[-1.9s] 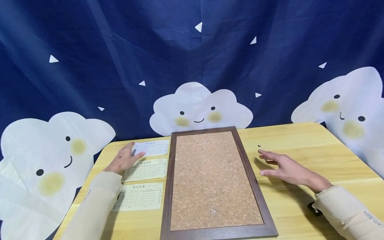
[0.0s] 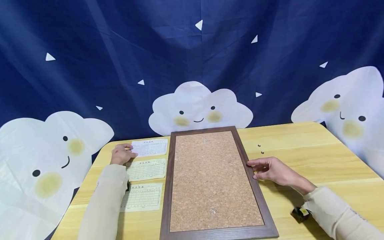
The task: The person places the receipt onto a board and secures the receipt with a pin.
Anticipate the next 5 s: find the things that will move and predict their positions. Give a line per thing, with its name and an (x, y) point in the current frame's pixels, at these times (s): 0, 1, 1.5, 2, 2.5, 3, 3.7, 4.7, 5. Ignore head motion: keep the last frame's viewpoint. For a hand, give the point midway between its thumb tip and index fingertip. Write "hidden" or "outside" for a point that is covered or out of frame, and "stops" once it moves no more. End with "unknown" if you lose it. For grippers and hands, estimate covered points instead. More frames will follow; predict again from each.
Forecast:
white paper receipt: (149, 147) (150, 148) (148, 146) (147, 143) (148, 139) (152, 138) (157, 135) (164, 133) (166, 133)
left hand: (132, 152) (131, 149) (128, 146) (127, 145) (128, 143) (133, 141) (137, 139) (145, 137) (146, 137)
right hand: (250, 171) (249, 172) (250, 172) (250, 172) (250, 172) (249, 172) (246, 164) (235, 146) (232, 143)

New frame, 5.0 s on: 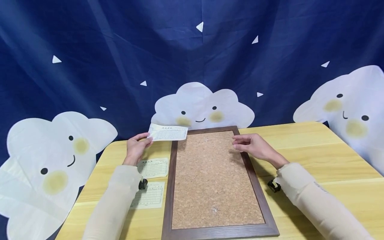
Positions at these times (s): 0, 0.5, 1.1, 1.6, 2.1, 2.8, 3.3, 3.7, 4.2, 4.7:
white paper receipt: (168, 133) (171, 132) (175, 133) (178, 132) (181, 132) (186, 132) (190, 131) (192, 131) (196, 130) (198, 130)
left hand: (149, 137) (152, 136) (156, 136) (160, 137) (162, 137) (167, 136) (172, 136) (175, 135) (179, 135) (182, 135)
right hand: (233, 142) (228, 139) (224, 136) (223, 134) (218, 133) (209, 133) (206, 133) (209, 132) (213, 132) (216, 132)

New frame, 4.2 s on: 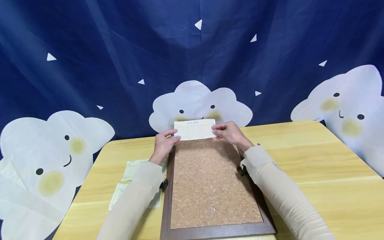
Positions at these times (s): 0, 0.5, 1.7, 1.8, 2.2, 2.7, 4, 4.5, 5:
white paper receipt: (194, 129) (197, 129) (202, 130) (203, 130) (203, 133) (204, 135) (204, 143) stops
left hand: (178, 134) (181, 134) (187, 133) (187, 133) (187, 136) (187, 140) (188, 146) stops
right hand: (212, 131) (214, 131) (219, 130) (219, 131) (220, 133) (220, 137) (220, 143) stops

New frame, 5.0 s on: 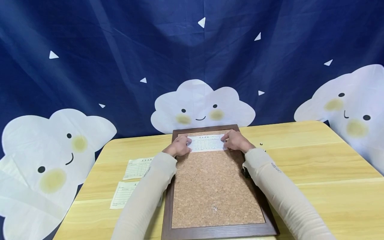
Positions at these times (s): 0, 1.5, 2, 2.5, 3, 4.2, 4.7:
right hand: (223, 143) (233, 138) (241, 135) (250, 134) (256, 135) (261, 141) (259, 145)

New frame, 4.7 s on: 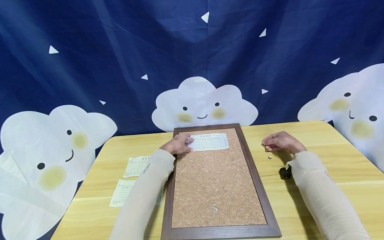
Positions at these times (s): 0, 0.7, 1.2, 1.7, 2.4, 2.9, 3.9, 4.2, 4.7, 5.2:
small metal thumbtack: (263, 143) (263, 144) (263, 144) (263, 143) (255, 136) (252, 136) (249, 131) (246, 129) (244, 128) (242, 126)
right hand: (262, 144) (263, 144) (263, 144) (264, 143) (255, 135) (252, 135) (248, 132) (246, 129) (244, 128) (242, 126)

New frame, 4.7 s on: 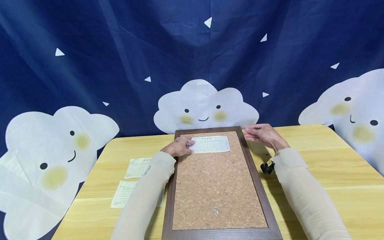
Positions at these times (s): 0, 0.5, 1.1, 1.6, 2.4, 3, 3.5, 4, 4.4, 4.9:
small metal thumbtack: (245, 130) (243, 128) (238, 127) (234, 126) (228, 125) (224, 125) (221, 124) (217, 123) (215, 124) (212, 126)
right hand: (245, 130) (243, 129) (238, 127) (232, 126) (227, 125) (224, 124) (220, 123) (217, 123) (215, 123) (212, 124)

